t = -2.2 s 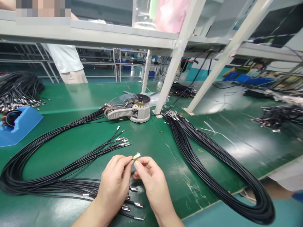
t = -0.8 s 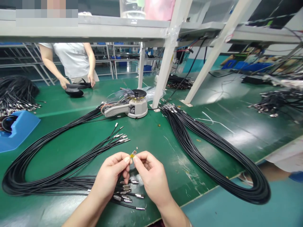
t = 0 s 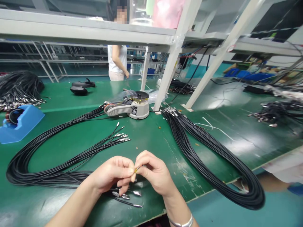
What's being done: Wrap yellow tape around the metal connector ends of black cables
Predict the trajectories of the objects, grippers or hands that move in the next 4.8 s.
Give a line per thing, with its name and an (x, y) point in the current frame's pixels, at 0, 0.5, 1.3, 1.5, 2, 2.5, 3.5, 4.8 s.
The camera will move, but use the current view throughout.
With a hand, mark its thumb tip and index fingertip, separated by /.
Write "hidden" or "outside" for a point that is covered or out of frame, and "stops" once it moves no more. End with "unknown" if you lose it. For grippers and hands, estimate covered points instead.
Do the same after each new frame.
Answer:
black cable with metal connector: (136, 169) (145, 166) (144, 167) (143, 164) (142, 172) (146, 173) hidden hidden
small piece of yellow tape: (135, 170) (141, 168) (147, 166) (147, 164) (145, 171) (149, 173) hidden hidden
left hand: (137, 170)/(134, 179) (144, 168)/(145, 174) (91, 168)/(97, 162) (98, 175)/(103, 175) (141, 173)/(140, 179) (146, 174)/(144, 183) (105, 147)/(106, 147) (102, 159)/(106, 159)
right hand: (138, 166)/(136, 169) (146, 163)/(147, 170) (150, 164)/(152, 169) (150, 163)/(153, 167) (149, 168)/(150, 174) (151, 170)/(151, 176) (149, 159)/(146, 161) (132, 139)/(127, 138)

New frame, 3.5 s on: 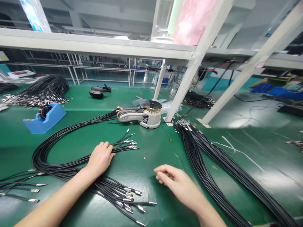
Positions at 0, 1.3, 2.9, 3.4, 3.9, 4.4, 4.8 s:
small piece of yellow tape: hidden hidden hidden hidden (150, 110) (129, 156) (128, 155)
left hand: (113, 151)/(114, 152) (109, 162)/(113, 163) (130, 159)/(133, 159) unknown
right hand: (157, 173)/(153, 174) (141, 147)/(136, 146) (146, 132)/(145, 135) (153, 108)/(151, 110) (153, 106)/(151, 108) (129, 155)/(129, 161) (127, 154)/(127, 160)

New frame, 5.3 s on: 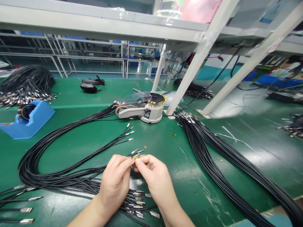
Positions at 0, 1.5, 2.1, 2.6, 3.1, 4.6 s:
black cable with metal connector: (135, 158) (136, 154) (135, 158) (135, 158) (132, 169) (137, 173)
small piece of yellow tape: (135, 158) (134, 157) (133, 160) (132, 160) (130, 170) (140, 173)
left hand: (129, 163)/(139, 161) (128, 161)/(132, 156) (129, 160)/(131, 166) (133, 160)/(129, 168) (129, 172)/(125, 180) (131, 173)/(135, 174)
right hand: (134, 158)/(136, 164) (135, 158)/(135, 161) (135, 163)/(133, 165) (135, 162)/(133, 166) (132, 168)/(132, 167) (144, 170)/(144, 175)

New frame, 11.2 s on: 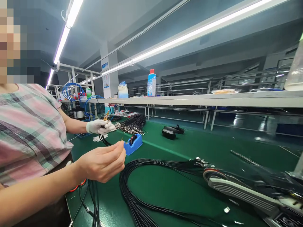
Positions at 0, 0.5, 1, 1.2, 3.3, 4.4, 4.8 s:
left hand: (131, 164)/(134, 172) outside outside outside unknown

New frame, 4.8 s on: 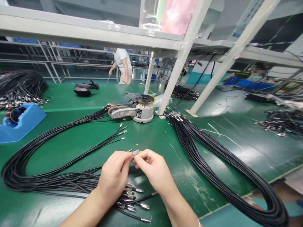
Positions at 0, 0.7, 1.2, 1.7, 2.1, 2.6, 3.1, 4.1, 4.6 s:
black cable with metal connector: (135, 153) (135, 153) (136, 151) (134, 151) (134, 151) (135, 153) (135, 152) (143, 169) (147, 177)
small piece of yellow tape: (134, 156) (134, 154) (134, 153) (134, 155) (133, 155) (133, 155) (133, 154) (142, 170) (143, 171)
left hand: (129, 158)/(135, 157) (128, 159)/(138, 154) (130, 157)/(135, 152) (129, 156)/(133, 156) (129, 156)/(132, 156) (134, 156)/(131, 162) (135, 156)/(132, 164) (141, 172)/(136, 180) (146, 176)/(147, 187)
right hand: (134, 155)/(134, 160) (135, 155)/(135, 161) (133, 153)/(133, 159) (141, 155)/(136, 152) (135, 156)/(134, 161) (136, 156)/(135, 161) (136, 155)/(135, 160) (146, 166)/(145, 168) (149, 174)/(148, 181)

